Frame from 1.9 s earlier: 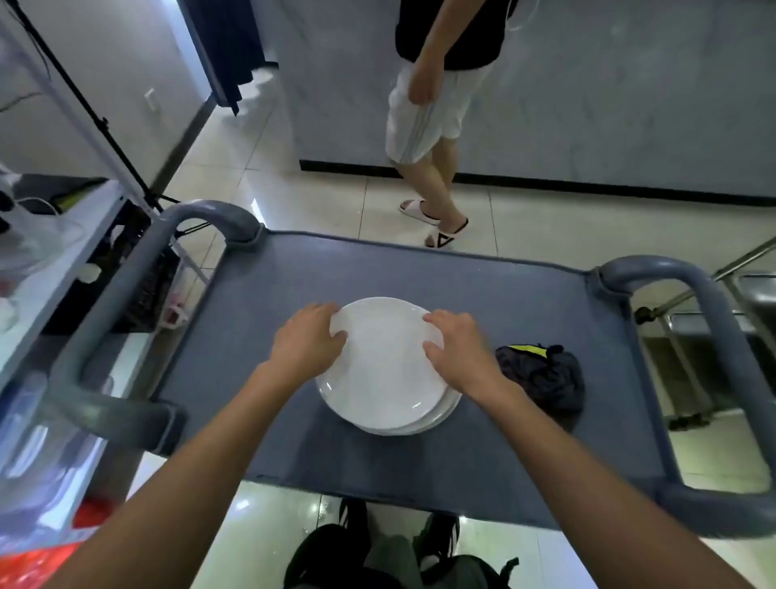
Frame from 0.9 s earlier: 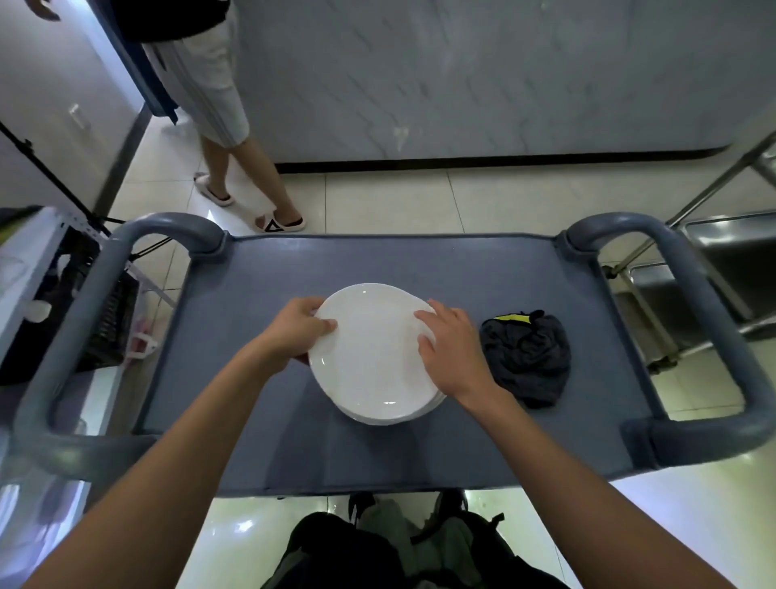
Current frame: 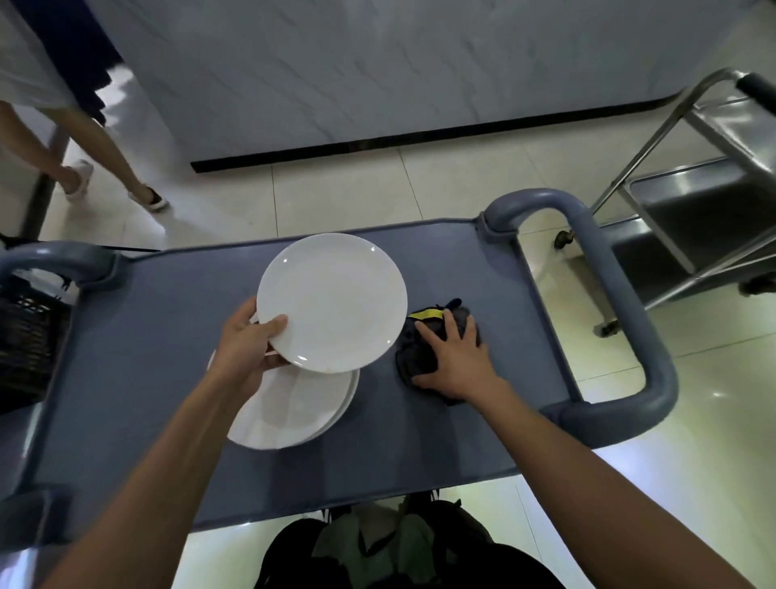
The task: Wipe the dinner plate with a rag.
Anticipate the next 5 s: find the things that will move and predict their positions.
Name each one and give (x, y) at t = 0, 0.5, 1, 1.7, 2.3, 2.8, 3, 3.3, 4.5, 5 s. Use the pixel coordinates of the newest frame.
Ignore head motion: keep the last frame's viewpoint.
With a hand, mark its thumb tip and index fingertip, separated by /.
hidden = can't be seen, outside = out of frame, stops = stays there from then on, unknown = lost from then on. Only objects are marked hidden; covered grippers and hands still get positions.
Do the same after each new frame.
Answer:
white dinner plate: (332, 302) (348, 302) (400, 297) (445, 317) (407, 284) (400, 270) (398, 276) (420, 291) (400, 287) (386, 263)
dark gray and yellow rag: (436, 350) (447, 350) (477, 310) (425, 284) (480, 289) (443, 335) (465, 304) (465, 260) (457, 243) (425, 326)
left hand: (283, 318)/(281, 292) (311, 332)/(304, 305) (373, 333)/(369, 301) (402, 348)/(401, 306) (382, 335)/(373, 300) (367, 313)/(358, 288) (364, 318)/(358, 294) (384, 335)/(379, 306) (367, 337)/(361, 305) (358, 317)/(348, 285)
right hand: (413, 381)/(420, 322) (440, 360)/(438, 325) (457, 320)/(454, 274) (414, 290)/(396, 256) (467, 291)/(460, 257) (435, 343)/(418, 309) (458, 311)/(443, 277) (451, 265)/(442, 226) (451, 245)/(441, 207) (415, 329)/(402, 291)

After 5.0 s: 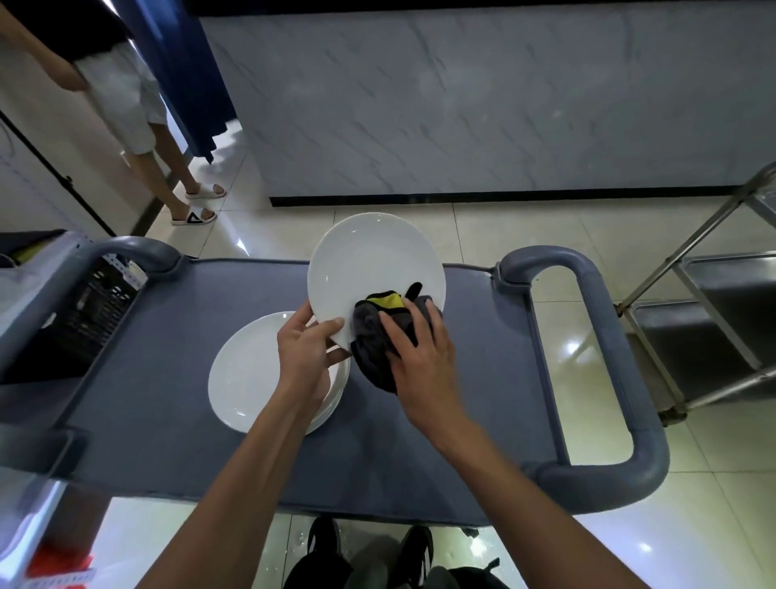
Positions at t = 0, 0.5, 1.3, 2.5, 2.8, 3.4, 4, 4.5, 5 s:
white dinner plate: (376, 284) (380, 299) (391, 311) (384, 314) (383, 316) (386, 325) stops
dark gray and yellow rag: (388, 338) (419, 301) (398, 302) (435, 316) (436, 310) (438, 335) (429, 369) (409, 330) (407, 343)
left hand: (343, 326)/(340, 297) (341, 336)/(341, 311) (348, 344)/(351, 315) (326, 300)/(341, 302) (305, 289)/(356, 329) (353, 329)/(372, 328) (346, 317)/(351, 300) (362, 325)/(364, 300) (356, 323)/(360, 304)
right hand: (395, 349)/(388, 312) (427, 311)/(424, 274) (406, 312)/(398, 276) (434, 306)/(452, 264) (442, 312)/(454, 268) (446, 346)/(446, 310) (463, 372)/(435, 324) (429, 321)/(426, 277) (397, 361)/(406, 313)

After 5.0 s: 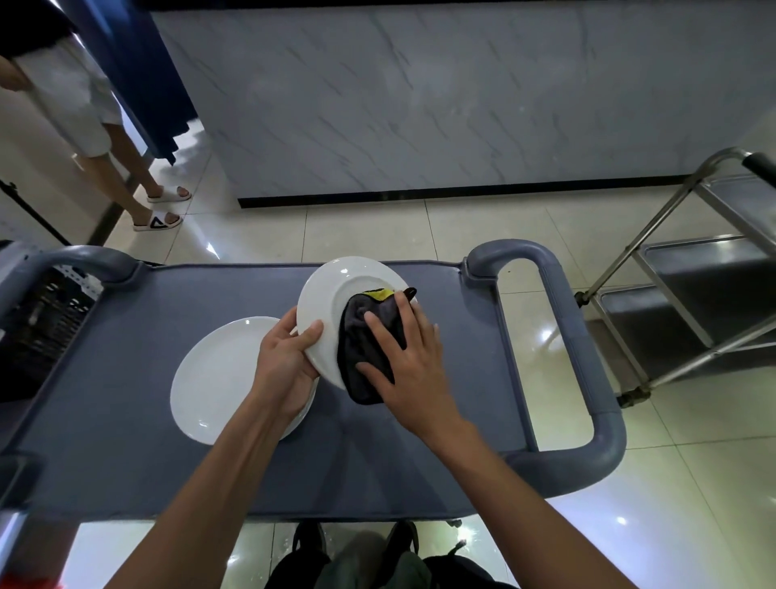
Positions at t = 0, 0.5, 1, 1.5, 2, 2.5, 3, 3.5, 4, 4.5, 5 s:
white dinner plate: (358, 323) (373, 332) (368, 339) (344, 305) (348, 286) (344, 303) (372, 335) (363, 336) (338, 297) (332, 283) (339, 291)
dark gray and yellow rag: (373, 342) (374, 308) (367, 300) (406, 303) (356, 325) (401, 304) (348, 273) (377, 277) (404, 301) (339, 322) (396, 308)
left hand: (321, 326)/(325, 306) (336, 328)/(340, 300) (328, 333)/(334, 306) (298, 315)/(302, 291) (305, 305)/(307, 282) (293, 308)/(299, 286) (331, 330)/(338, 301) (319, 342)/(326, 313) (291, 312)/(293, 283) (291, 298)/(296, 269) (295, 303)/(300, 276)
right hand: (364, 361)/(372, 313) (374, 306)/(371, 273) (365, 282)/(359, 255) (405, 282)/(413, 254) (345, 331)/(342, 301) (406, 292)/(404, 260) (356, 273)/(347, 240) (380, 258)/(375, 235) (406, 286)/(418, 256) (337, 329)/(331, 298) (403, 311)/(401, 275)

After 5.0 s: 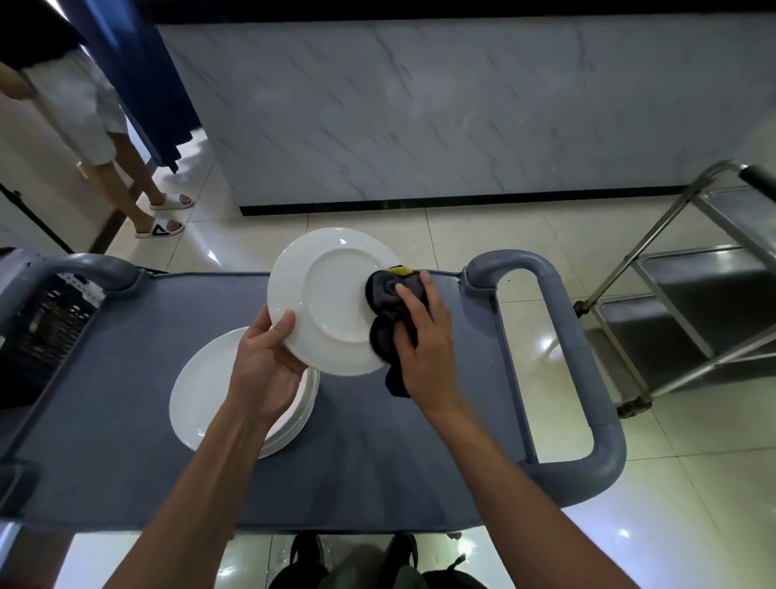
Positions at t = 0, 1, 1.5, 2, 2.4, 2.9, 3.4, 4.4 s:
white dinner plate: (339, 301) (395, 323) (395, 341) (391, 352) stops
dark gray and yellow rag: (395, 318) (461, 349) (461, 366) (437, 380) (431, 384) (379, 352) (252, 356) (222, 381)
left hand: (296, 314)/(301, 287) (377, 351)/(401, 330) (381, 386)/(409, 367) (392, 400)/(410, 385) (385, 409)/(402, 389) (322, 379)/(332, 363) (204, 378)/(194, 362) (197, 379)/(187, 377)
right hand: (403, 321)/(401, 286) (472, 346)/(469, 320) (472, 365)/(468, 337) (449, 382)/(443, 355) (442, 387)/(435, 360) (397, 361)/(383, 332) (272, 358)/(255, 333) (216, 395)/(224, 352)

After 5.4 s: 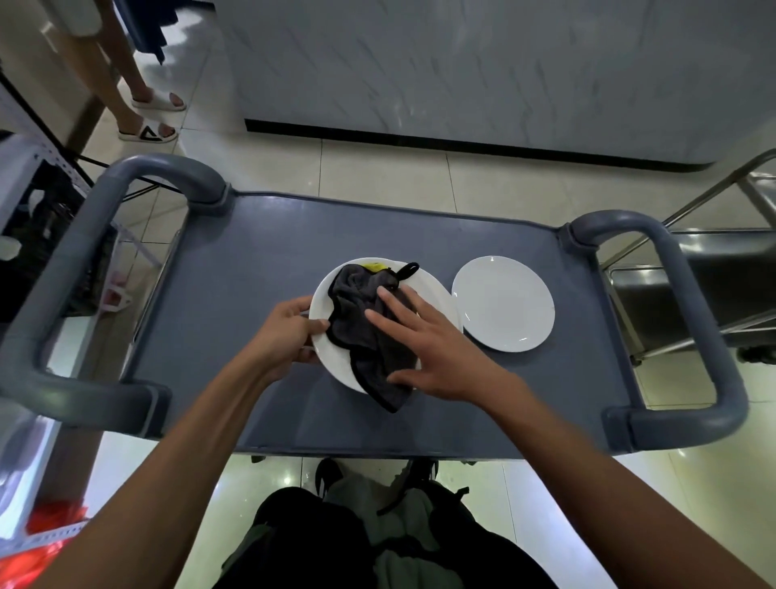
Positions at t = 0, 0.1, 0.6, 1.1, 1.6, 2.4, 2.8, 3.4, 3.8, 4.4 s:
white dinner plate: (384, 327) (385, 325) (387, 319) (375, 281) (373, 265) (396, 288) (396, 297) (402, 305) (388, 282) (385, 277)
dark gray and yellow rag: (371, 328) (369, 326) (371, 280) (396, 301) (392, 314) (396, 264) (396, 293) (386, 258) (409, 294) (420, 302)
left hand: (326, 326)/(340, 307) (325, 324)/(340, 303) (334, 316)/(345, 294) (330, 301)/(331, 278) (324, 286)/(329, 263) (342, 304)/(353, 278) (346, 306)/(353, 271) (351, 309)/(356, 269) (338, 301)/(335, 263) (336, 294)/(336, 258)
right hand: (392, 375)/(371, 308) (381, 370)/(361, 305) (371, 307)/(370, 266) (388, 329)/(395, 293) (404, 337)/(395, 309) (381, 285)/(394, 243) (399, 306)/(395, 273) (391, 270)/(382, 241) (412, 306)/(404, 281) (428, 314)/(417, 288)

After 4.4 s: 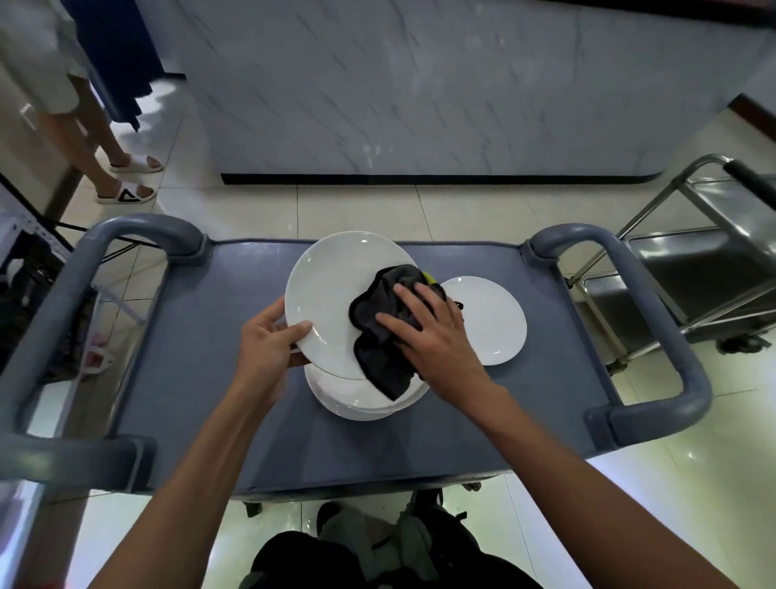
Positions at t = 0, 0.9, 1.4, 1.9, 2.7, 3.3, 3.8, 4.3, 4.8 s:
white dinner plate: (355, 305) (375, 327) (346, 287) (361, 294) (369, 312) (369, 303) (367, 294) (357, 300) (364, 301)
dark gray and yellow rag: (392, 325) (369, 280) (388, 311) (380, 314) (408, 299) (410, 292) (412, 279) (405, 307) (394, 332)
left hand: (311, 326)/(308, 292) (328, 339)/(327, 300) (308, 320)/(297, 283) (321, 323)/(312, 285) (323, 325)/(318, 291) (288, 274)/(335, 292) (309, 265)/(340, 312) (322, 306)/(340, 301) (321, 299)/(332, 285)
right hand: (400, 336)/(388, 312) (373, 290)/(364, 261) (395, 320)/(392, 293) (382, 323)/(376, 296) (416, 302)/(417, 261) (426, 300)/(424, 259) (437, 279)/(423, 257) (428, 299)/(412, 284) (418, 332)/(396, 306)

